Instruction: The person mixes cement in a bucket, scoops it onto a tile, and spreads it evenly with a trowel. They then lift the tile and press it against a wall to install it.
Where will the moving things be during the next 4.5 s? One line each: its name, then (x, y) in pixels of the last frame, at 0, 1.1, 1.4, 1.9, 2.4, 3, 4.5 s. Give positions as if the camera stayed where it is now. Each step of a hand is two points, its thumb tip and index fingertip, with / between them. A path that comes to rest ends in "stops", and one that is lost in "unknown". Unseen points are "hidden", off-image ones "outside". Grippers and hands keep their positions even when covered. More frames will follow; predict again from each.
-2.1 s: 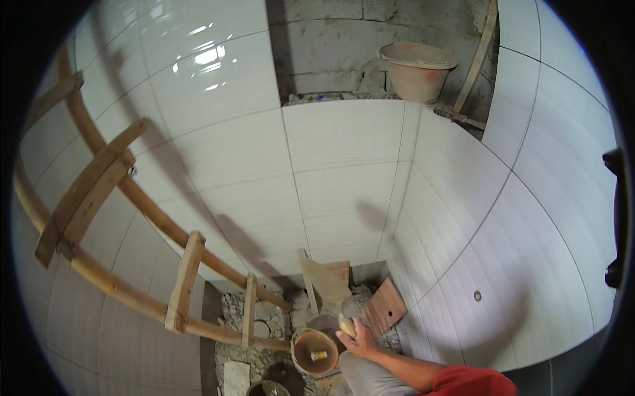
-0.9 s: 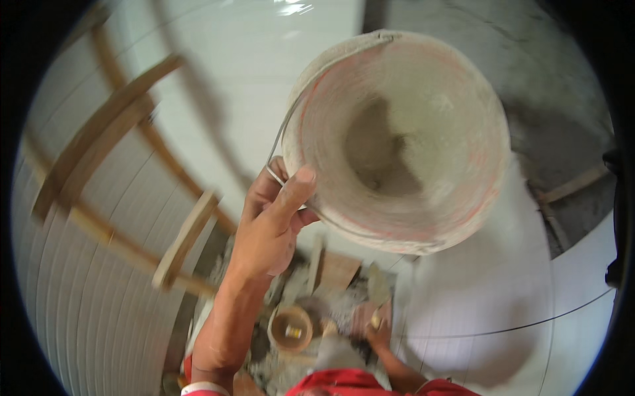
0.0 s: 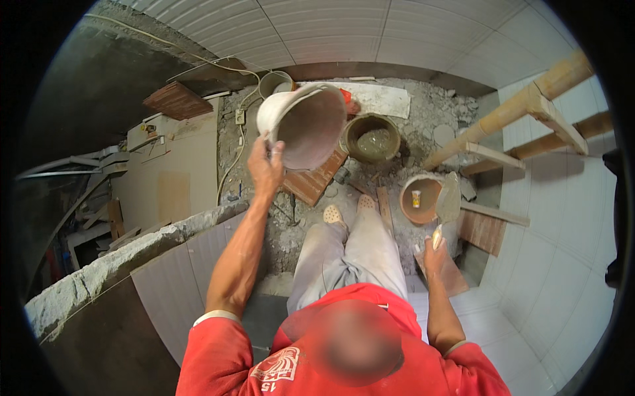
dusty pale pink bucket: (302, 125) (376, 125) (378, 135) (383, 140) (385, 138) (378, 136) (379, 138)
wooden-handled trowel: (446, 210) (428, 158) (430, 164) stops
left hand: (280, 148)/(269, 137) (354, 133)/(352, 131) (357, 139)/(357, 137) (362, 142)/(363, 141) (368, 139)/(367, 135) (357, 136)/(358, 134) (357, 137)/(356, 136)
right hand: (428, 239)/(436, 240) (407, 166)/(408, 168) (409, 169)/(410, 171) stops

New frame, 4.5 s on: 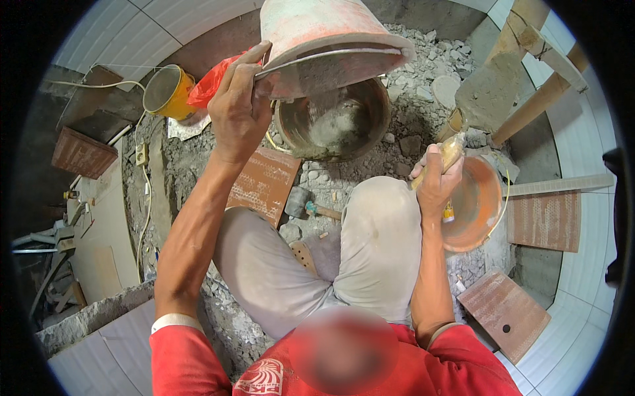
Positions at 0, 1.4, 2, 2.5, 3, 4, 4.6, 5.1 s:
dusty pale pink bucket: (329, 46) (349, 35) (353, 32) (223, 40) (137, 188) (135, 207) stops
wooden-handled trowel: (478, 113) (474, 113) (473, 113) (469, 113) (401, 92) (357, 103) (375, 114) (391, 127)
dark cement-coated mixing bucket: (333, 117) (333, 117) (333, 117) (333, 117) (333, 117) (333, 117) (360, 110) (359, 121)
left hand: (271, 76)/(266, 71) (276, 82)/(277, 78) (279, 78)/(280, 73) (180, 81)/(179, 86) (142, 207)/(136, 211) (262, 107)/(258, 115) (317, 87)/(320, 93) (312, 103)/(314, 108)
right hand: (433, 148)/(435, 150) (432, 147)/(435, 153) (432, 147)/(433, 152) (438, 147)/(438, 154) (424, 140)/(437, 126) (386, 105)/(390, 103) (402, 125)/(411, 119) (417, 141)/(427, 138)

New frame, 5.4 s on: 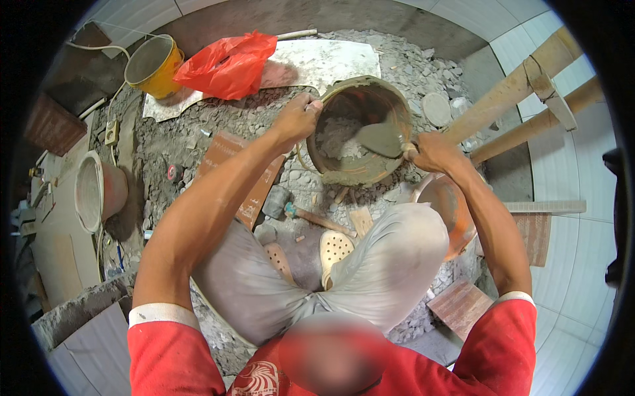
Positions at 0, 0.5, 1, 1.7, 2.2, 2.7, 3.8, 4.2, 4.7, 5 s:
wooden-handled trowel: (387, 142) (372, 151) (368, 139) (371, 128) (377, 134) (373, 158) (390, 149) (393, 145) (385, 146) (370, 152)
dark cement-coated mixing bucket: (358, 130) (359, 130) (358, 126) (357, 128) (359, 130) (361, 132) (366, 135) (369, 140) (368, 136) (364, 132)
left hand: (320, 102)/(318, 109) (320, 101)/(318, 107) (318, 100)/(317, 106) (317, 100)/(317, 107) (323, 100)/(321, 105) (326, 101)/(324, 106) (342, 110)/(335, 114) (347, 117)/(340, 119) (338, 113)/(332, 115) (330, 107)/(325, 111)
right hand: (414, 154)/(421, 154) (395, 164)/(409, 165) (383, 159)/(392, 161) (384, 146)/(392, 143) (394, 155)/(400, 150) (402, 170)/(405, 165) (402, 171)/(404, 169) (401, 172)/(407, 169) (389, 178)/(399, 168) (380, 188)/(390, 174)

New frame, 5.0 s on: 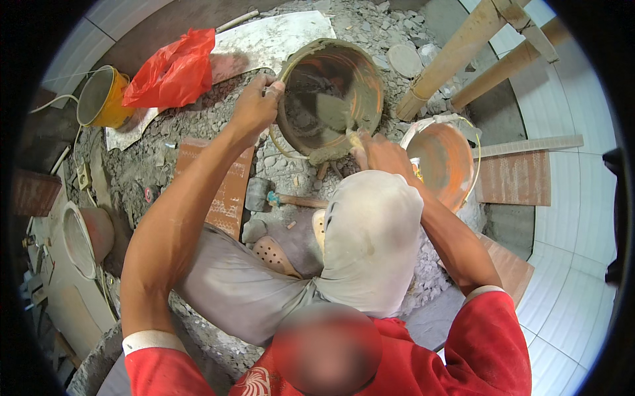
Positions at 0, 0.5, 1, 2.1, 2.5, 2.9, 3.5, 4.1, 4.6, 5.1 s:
wooden-handled trowel: (339, 119) (325, 119) (337, 99) (343, 92) (363, 115) (345, 122) (355, 102) (361, 102) (359, 120) (378, 139)
left hand: (282, 83)/(279, 88) (270, 81)/(272, 85) (269, 79)/(272, 84) (271, 78)/(272, 82) (270, 77)/(272, 80) (269, 77)/(270, 80) (273, 74)/(271, 78) (278, 73)/(276, 77) (279, 74)/(276, 79) (288, 83)/(280, 90)
right hand: (359, 154)/(367, 137) (354, 140)/(356, 123) (370, 120)/(366, 104) (364, 114)/(363, 102) (414, 119)/(393, 104) (406, 126)/(377, 114) (411, 120)/(385, 103) (417, 129)/(393, 111) (404, 132)/(399, 119) (409, 154)/(423, 156)

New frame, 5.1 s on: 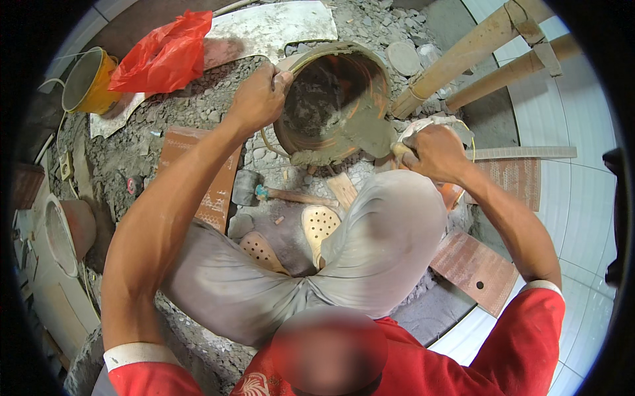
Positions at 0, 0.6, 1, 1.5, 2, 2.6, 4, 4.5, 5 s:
wooden-handled trowel: (376, 137) (354, 131) (343, 106) (330, 89) (418, 69) (367, 122) (379, 140) (373, 147) (362, 164)
dark cement-coated mixing bucket: (330, 102) (330, 107) (319, 91) (293, 78) (299, 83) (310, 88) (327, 107) (329, 111) (330, 112)
left hand: (288, 72)/(278, 79) (285, 81)/(280, 84) (265, 71)/(262, 69) (231, 74)/(231, 69) (330, 31)/(322, 19) (263, 64)/(261, 57) (292, 96)/(282, 97) (301, 97)/(289, 96) (299, 94)/(286, 95)
right hand: (406, 154)/(420, 156) (400, 151)/(393, 140) (385, 159)/(378, 129) (371, 123)/(366, 94) (450, 116)/(433, 102) (414, 150)/(405, 143) (408, 145)/(419, 157) (420, 149)/(423, 165) (414, 160)/(415, 176)

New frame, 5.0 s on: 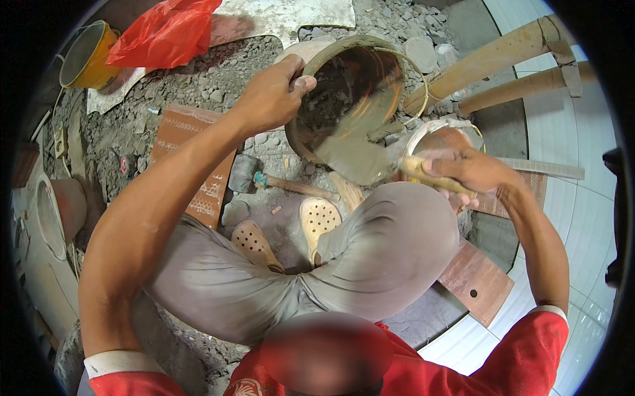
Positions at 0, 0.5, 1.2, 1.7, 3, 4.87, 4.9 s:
wooden-handled trowel: (372, 160) (367, 115) (410, 60) (397, 53) (368, 101) (347, 115) (348, 114)
dark cement-coated mixing bucket: (343, 101) (337, 87) (340, 85) (335, 79) (343, 84) (334, 84) (334, 84)
left hand: (311, 79)/(297, 78) (299, 61)/(286, 67) (307, 53)/(289, 56) (293, 49)/(283, 56) (305, 63)/(293, 64) (288, 61)/(280, 67) (287, 62)/(280, 67)
right hand: (429, 163)/(427, 180) (421, 127)/(415, 123) (451, 99)/(456, 96) (420, 85)/(416, 73) (399, 123)/(403, 122) (384, 140)/(379, 121) (385, 139)/(380, 120)

